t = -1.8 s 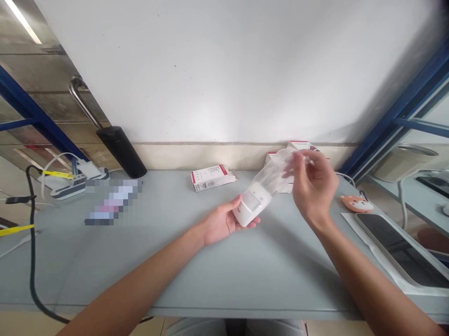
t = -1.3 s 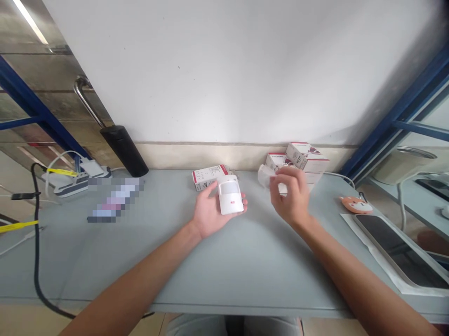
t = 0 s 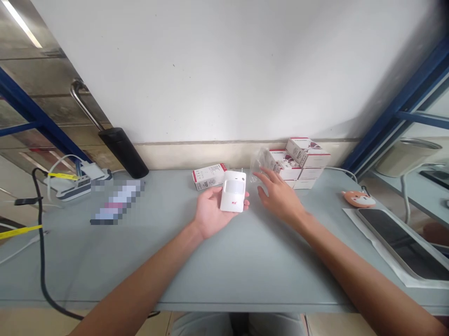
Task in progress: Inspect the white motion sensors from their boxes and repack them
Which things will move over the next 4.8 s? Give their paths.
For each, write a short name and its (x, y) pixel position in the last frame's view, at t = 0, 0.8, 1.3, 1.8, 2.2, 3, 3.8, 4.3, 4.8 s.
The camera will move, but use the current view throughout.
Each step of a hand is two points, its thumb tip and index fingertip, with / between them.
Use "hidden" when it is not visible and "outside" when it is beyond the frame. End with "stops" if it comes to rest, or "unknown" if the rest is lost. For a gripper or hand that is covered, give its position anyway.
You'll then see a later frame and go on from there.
white motion sensor: (234, 191) (239, 205) (240, 208) (240, 212) (239, 214) (238, 211) (235, 201) (236, 198) (241, 202)
clear plastic bag: (258, 165) (258, 165) (258, 165) (258, 165) (258, 165) (258, 165) (258, 165) (259, 170) (250, 180)
left hand: (225, 187)/(238, 182) (232, 197)/(249, 201) (231, 201)/(249, 205) (231, 203)/(249, 204) (229, 205)/(248, 203) (229, 204)/(246, 203) (229, 194)/(240, 189) (228, 193)/(240, 186) (236, 199)/(250, 190)
right hand: (261, 187)/(253, 175) (296, 149)/(282, 162) (325, 136)/(320, 148) (341, 133)/(337, 142) (335, 139)/(336, 143) (326, 143)/(325, 150) (257, 187)/(251, 189) (269, 186)/(262, 182) (261, 182)/(257, 182)

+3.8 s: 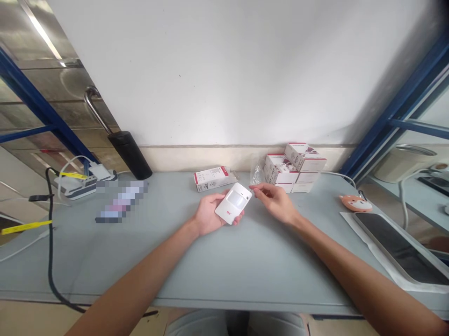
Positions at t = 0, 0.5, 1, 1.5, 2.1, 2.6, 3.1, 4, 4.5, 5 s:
white motion sensor: (234, 203) (234, 200) (240, 204) (238, 203) (236, 197) (237, 193) (239, 192) (242, 192) (241, 196) (233, 186)
clear plastic bag: (257, 174) (257, 173) (247, 182) (256, 171) (258, 171) (246, 173) (241, 178) (243, 188) (242, 192) (233, 182)
left hand: (228, 196)/(238, 191) (227, 195)/(239, 189) (234, 200)/(248, 193) (236, 196)/(241, 183) (232, 190)/(237, 182) (229, 187)/(234, 186) (236, 196)/(232, 180) (242, 203)/(242, 190) (246, 211)/(244, 193) (227, 182)/(233, 182)
right hand: (255, 189)/(250, 191) (267, 189)/(261, 186) (259, 185)/(256, 185) (253, 190)/(251, 191) (246, 196)/(243, 197) (248, 188)/(241, 193) (247, 193)/(246, 189) (243, 207)/(242, 202) (242, 216)/(238, 206) (244, 196)/(242, 198)

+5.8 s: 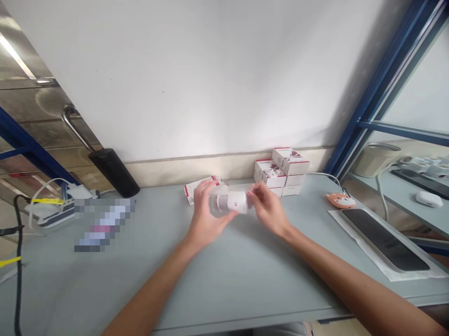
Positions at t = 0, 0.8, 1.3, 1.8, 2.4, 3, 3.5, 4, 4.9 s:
white motion sensor: (229, 202) (227, 209) (224, 226) (236, 206) (233, 195) (232, 200) (228, 208) (250, 177) (223, 180)
clear plastic bag: (229, 200) (230, 206) (222, 228) (235, 206) (232, 195) (231, 200) (224, 207) (246, 177) (220, 171)
red and white detector box: (199, 190) (199, 190) (199, 190) (199, 190) (199, 190) (199, 190) (199, 190) (217, 184) (221, 208)
left hand: (233, 212)/(218, 183) (232, 218)/(231, 193) (232, 209)/(242, 211) (235, 208)/(232, 196) (216, 195)/(222, 186) (213, 190)/(225, 212) (213, 183)/(212, 210) (223, 189)/(218, 183) (237, 205)/(215, 186)
right hand: (248, 192)/(251, 197) (237, 202)/(235, 203) (242, 202)/(241, 209) (252, 190)/(252, 195) (250, 187)/(250, 197) (251, 190)/(253, 198) (238, 222)/(232, 186) (247, 192)/(254, 171) (238, 206)/(237, 192)

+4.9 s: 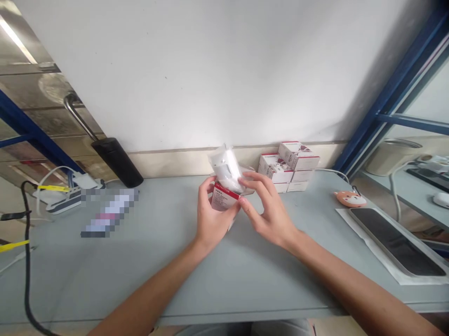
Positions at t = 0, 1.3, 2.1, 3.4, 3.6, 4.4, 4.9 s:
white motion sensor: (228, 172) (231, 191) (231, 191) (231, 191) (231, 191) hidden hidden
red and white detector box: (224, 202) (228, 204) (232, 212) (236, 219) (238, 217) (242, 214) (241, 214)
small white mounting bracket: hidden hidden (260, 170) hidden hidden (279, 172) (246, 189)
left hand: (241, 199)/(219, 178) (238, 199)/(224, 197) (220, 193)/(224, 195) (222, 202)/(231, 201) (227, 207)/(232, 207) (233, 211)/(247, 202) (234, 210)/(242, 203)
right hand: (242, 200)/(242, 185) (249, 196)/(241, 185) (276, 175)/(268, 175) (245, 207)/(233, 201) (275, 178)/(264, 172) (285, 174)/(278, 169) (251, 195)/(243, 187)

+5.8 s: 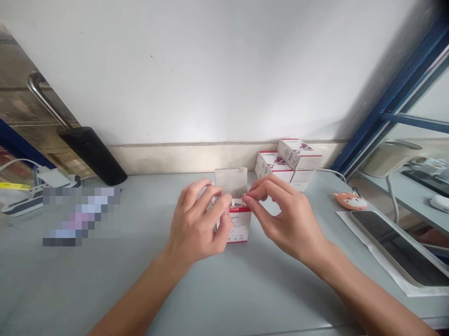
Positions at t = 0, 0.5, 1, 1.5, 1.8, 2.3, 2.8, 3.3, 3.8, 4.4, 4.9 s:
red and white detector box: (236, 224) (237, 224) (239, 224) (236, 222) (233, 219) (235, 220) (235, 220) (232, 220) (225, 203) (209, 198) (199, 174)
left hand: (221, 210)/(232, 206) (220, 210)/(231, 207) (223, 211)/(234, 205) (221, 207)/(233, 199) (225, 202)/(224, 188) (229, 204)/(232, 202) (227, 205)/(228, 192) (223, 206)/(229, 201) (202, 188)/(205, 188) (190, 204)/(195, 198) (194, 196)/(195, 178)
right hand: (250, 199)/(256, 208) (254, 198)/(251, 207) (255, 197)/(258, 208) (247, 205)/(245, 198) (256, 193)/(249, 195) (250, 196)/(242, 181) (246, 204)/(242, 203) (239, 215)/(239, 211) (227, 218)/(235, 179) (215, 220)/(205, 200) (202, 195)/(193, 182)

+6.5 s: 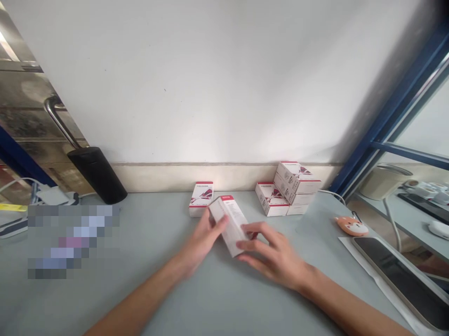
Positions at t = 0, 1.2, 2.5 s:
red and white detector box: (231, 225) (250, 238) (253, 245)
left hand: (226, 212)/(226, 201) (251, 260)/(249, 225) (257, 268)/(255, 242)
right hand: (245, 257)/(240, 245) (260, 249)/(261, 227) (277, 239)/(280, 242)

